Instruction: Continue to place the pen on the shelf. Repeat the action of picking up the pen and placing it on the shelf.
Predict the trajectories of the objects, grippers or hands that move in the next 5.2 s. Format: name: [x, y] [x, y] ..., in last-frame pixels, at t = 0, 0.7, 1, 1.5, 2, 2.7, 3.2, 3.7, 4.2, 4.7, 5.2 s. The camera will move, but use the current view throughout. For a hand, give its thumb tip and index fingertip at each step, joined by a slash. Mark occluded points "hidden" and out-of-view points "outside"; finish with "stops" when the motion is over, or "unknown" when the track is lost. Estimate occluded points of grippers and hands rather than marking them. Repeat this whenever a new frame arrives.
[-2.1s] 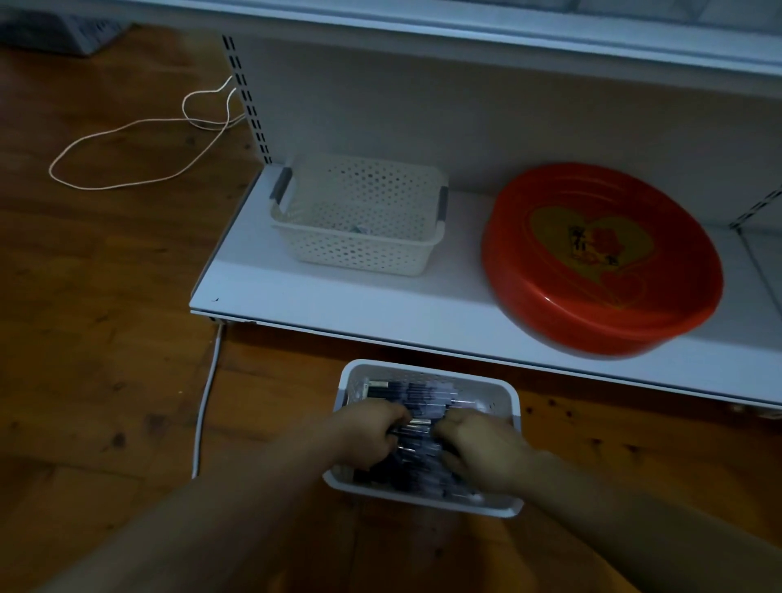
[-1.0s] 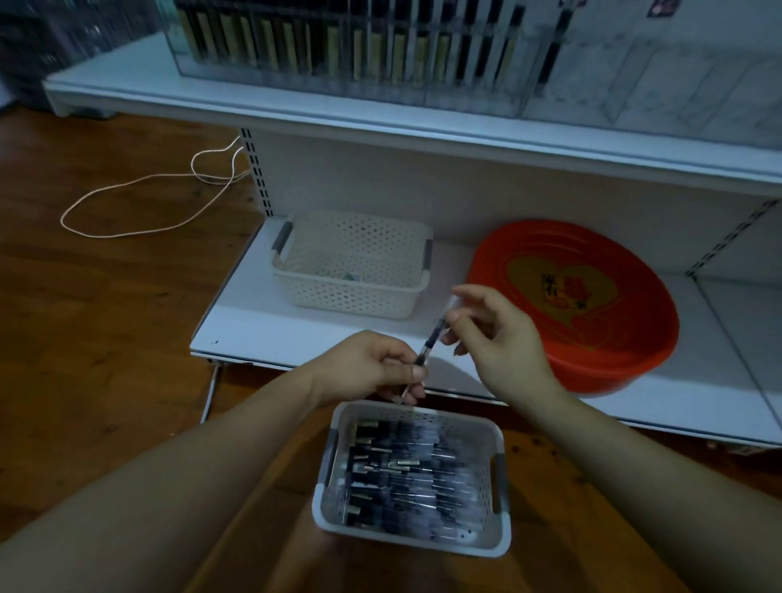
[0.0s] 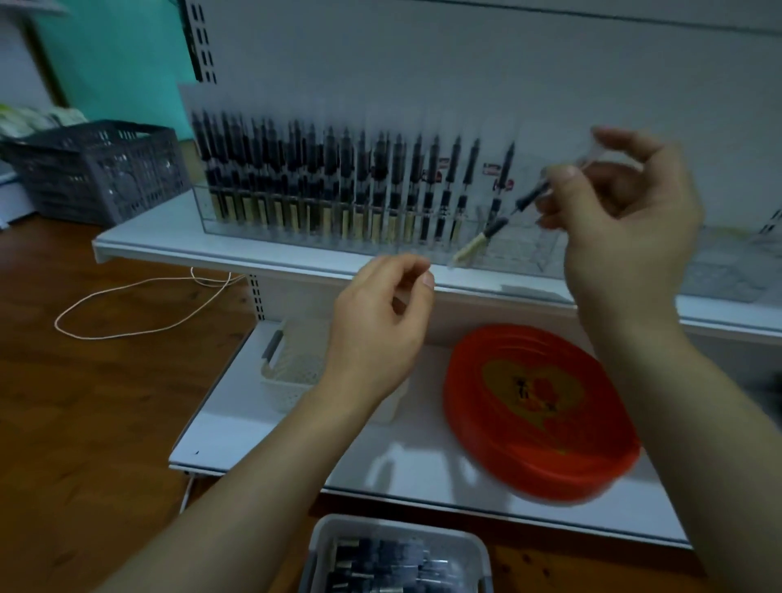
black pen with cream end: [519, 205] [457, 168] [455, 169] [452, 174] [445, 183] hidden hidden hidden hidden hidden hidden
black pen with cream end: hidden hidden hidden hidden hidden hidden hidden hidden [395, 557] [419, 458] [465, 315]
left hand: [422, 274]/[427, 267] [423, 256]/[415, 212] [423, 259]/[416, 212] [424, 262]/[420, 214] [425, 249]/[419, 219] [404, 517]/[402, 494] outside outside [402, 557]/[386, 567] [426, 460]/[417, 465] [443, 313]/[451, 315]
right hand: [565, 167]/[598, 138] [473, 116]/[474, 88] [471, 116]/[471, 87] [469, 123]/[469, 96] [490, 157]/[499, 107] [428, 521]/[421, 488] outside outside [424, 505]/[418, 496] [426, 422]/[429, 402] [486, 294]/[509, 255]

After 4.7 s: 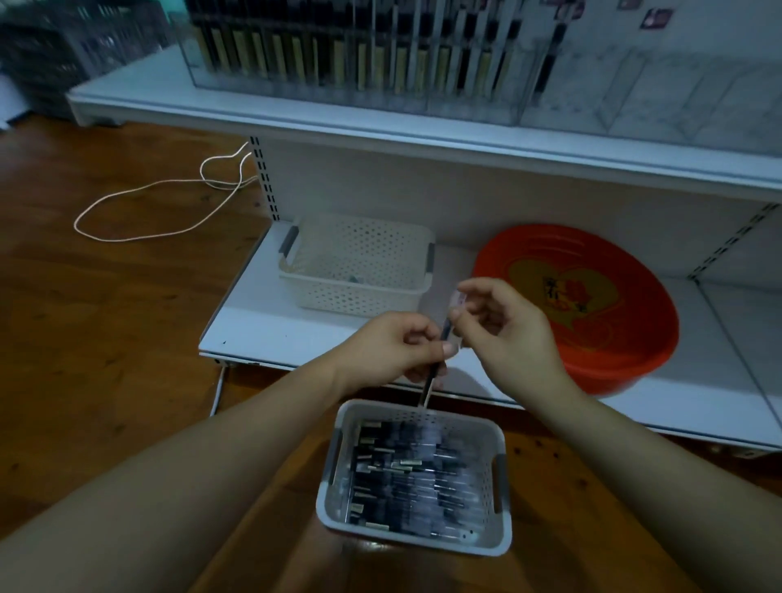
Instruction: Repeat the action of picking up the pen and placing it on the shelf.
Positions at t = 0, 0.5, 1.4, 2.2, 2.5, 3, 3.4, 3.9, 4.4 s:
black pen with cream end: [441, 348] [505, 186] outside [522, 9] [522, 9] hidden hidden hidden hidden
left hand: [450, 347]/[440, 353] [482, 177]/[490, 182] [468, 94]/[464, 39] [463, 95]/[458, 40] [458, 194]/[453, 177] [417, 418]/[416, 397] [407, 437]/[415, 418] [391, 439]/[400, 425] [407, 415]/[410, 426]
right hand: [451, 311]/[456, 289] [539, 146]/[579, 85] outside outside [502, 175]/[517, 127] [438, 425]/[431, 406] [436, 451]/[425, 425] [427, 432]/[427, 439] [455, 365]/[447, 369]

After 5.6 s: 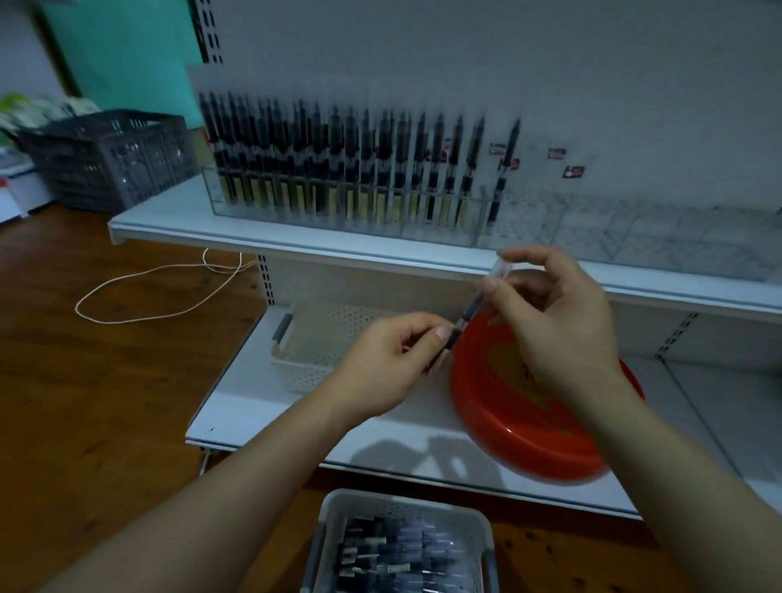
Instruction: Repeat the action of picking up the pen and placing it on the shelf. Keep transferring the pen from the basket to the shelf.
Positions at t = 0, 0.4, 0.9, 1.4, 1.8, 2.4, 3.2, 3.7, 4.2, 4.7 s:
black pen with cream end: [468, 317] [519, 134] [452, 112] [418, 135] [420, 152] hidden hidden hidden hidden hidden
black pen with cream end: hidden hidden hidden hidden hidden hidden [422, 556] [424, 563] [422, 509] [437, 421]
left hand: [442, 325]/[458, 337] [408, 197]/[409, 182] [386, 214]/[384, 181] [384, 219]/[382, 189] [384, 219]/[383, 188] [407, 312]/[403, 299] [405, 565]/[400, 560] [391, 567]/[390, 560] [389, 493]/[391, 495] [394, 449]/[393, 441]
right hand: [485, 278]/[499, 256] [580, 87]/[610, 63] [487, 50]/[494, 20] [431, 76]/[418, 53] [439, 104]/[424, 70] [445, 302]/[450, 269] [434, 553]/[432, 546] [431, 556]/[427, 548] [429, 521]/[433, 520] [463, 414]/[464, 400]

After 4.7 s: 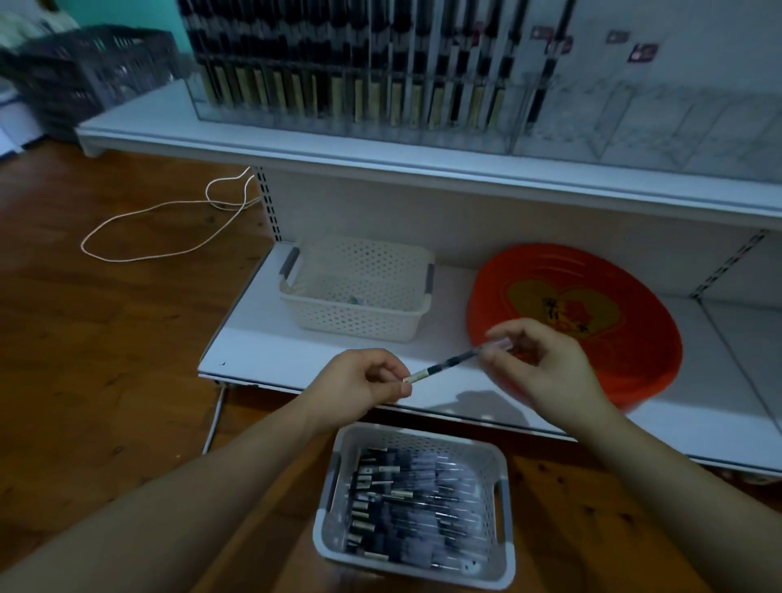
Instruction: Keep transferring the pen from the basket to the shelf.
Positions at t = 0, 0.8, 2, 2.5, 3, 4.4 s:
black pen with cream end: [455, 361] [545, 120] [469, 20] [471, 28] hidden hidden
left hand: [409, 388]/[408, 380] [451, 195]/[449, 184] [432, 131]/[424, 64] [446, 133]/[438, 85] [426, 359]/[418, 330] [395, 466]/[391, 476]
right hand: [484, 353]/[486, 339] [596, 82]/[653, 26] outside [506, 32]/outside [444, 367]/[443, 334] [424, 443]/[422, 447]

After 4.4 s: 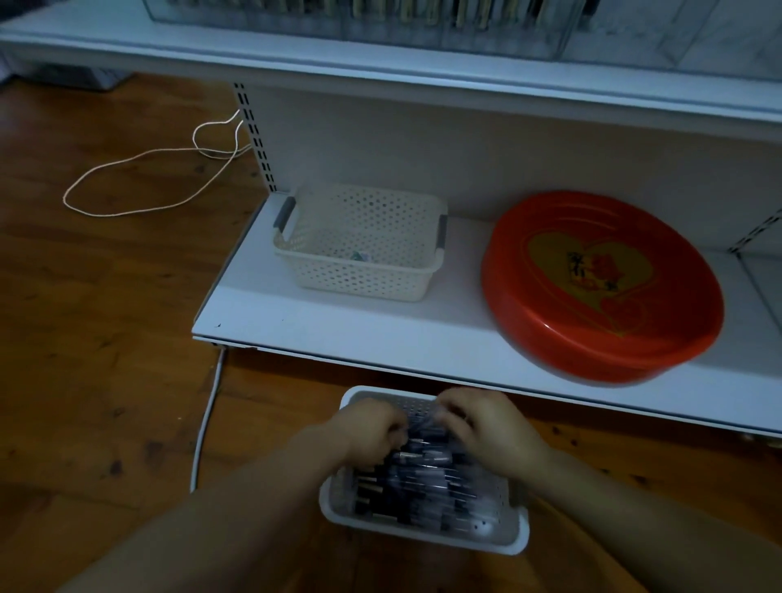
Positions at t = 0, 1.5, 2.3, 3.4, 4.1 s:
black pen with cream end: [422, 425] outside outside hidden hidden
left hand: [403, 432]/[399, 441] [512, 2]/outside [480, 47]/outside [445, 290]/[442, 277] [420, 456]/[424, 433]
right hand: [434, 410]/[433, 413] outside outside [469, 314]/[463, 285] [459, 452]/[454, 434]

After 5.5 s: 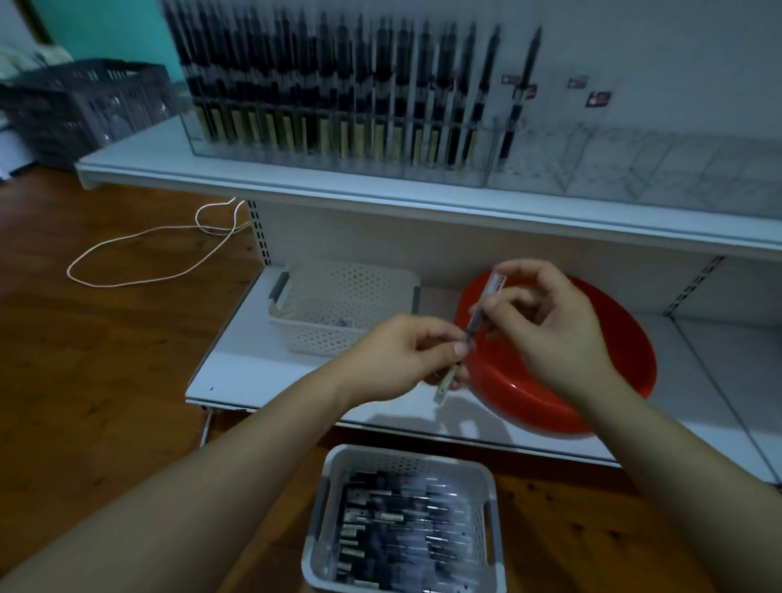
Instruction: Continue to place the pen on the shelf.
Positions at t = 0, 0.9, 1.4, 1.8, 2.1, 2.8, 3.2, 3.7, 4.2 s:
black pen with cream end: [469, 335] [517, 62] [486, 78] [481, 99] stops
left hand: [461, 347]/[472, 351] [450, 172]/[441, 115] [436, 175]/[439, 119] [425, 167]/[435, 113] [400, 157]/[420, 113] [430, 360]/[429, 343] [412, 473]/[408, 462] [387, 511]/[395, 502] [383, 498]/[392, 491]
right hand: [484, 299]/[493, 274] outside outside [509, 38]/outside [524, 75]/outside [448, 349]/[443, 318] [435, 494]/[421, 470] [452, 524]/[441, 508] [434, 493]/[438, 495]

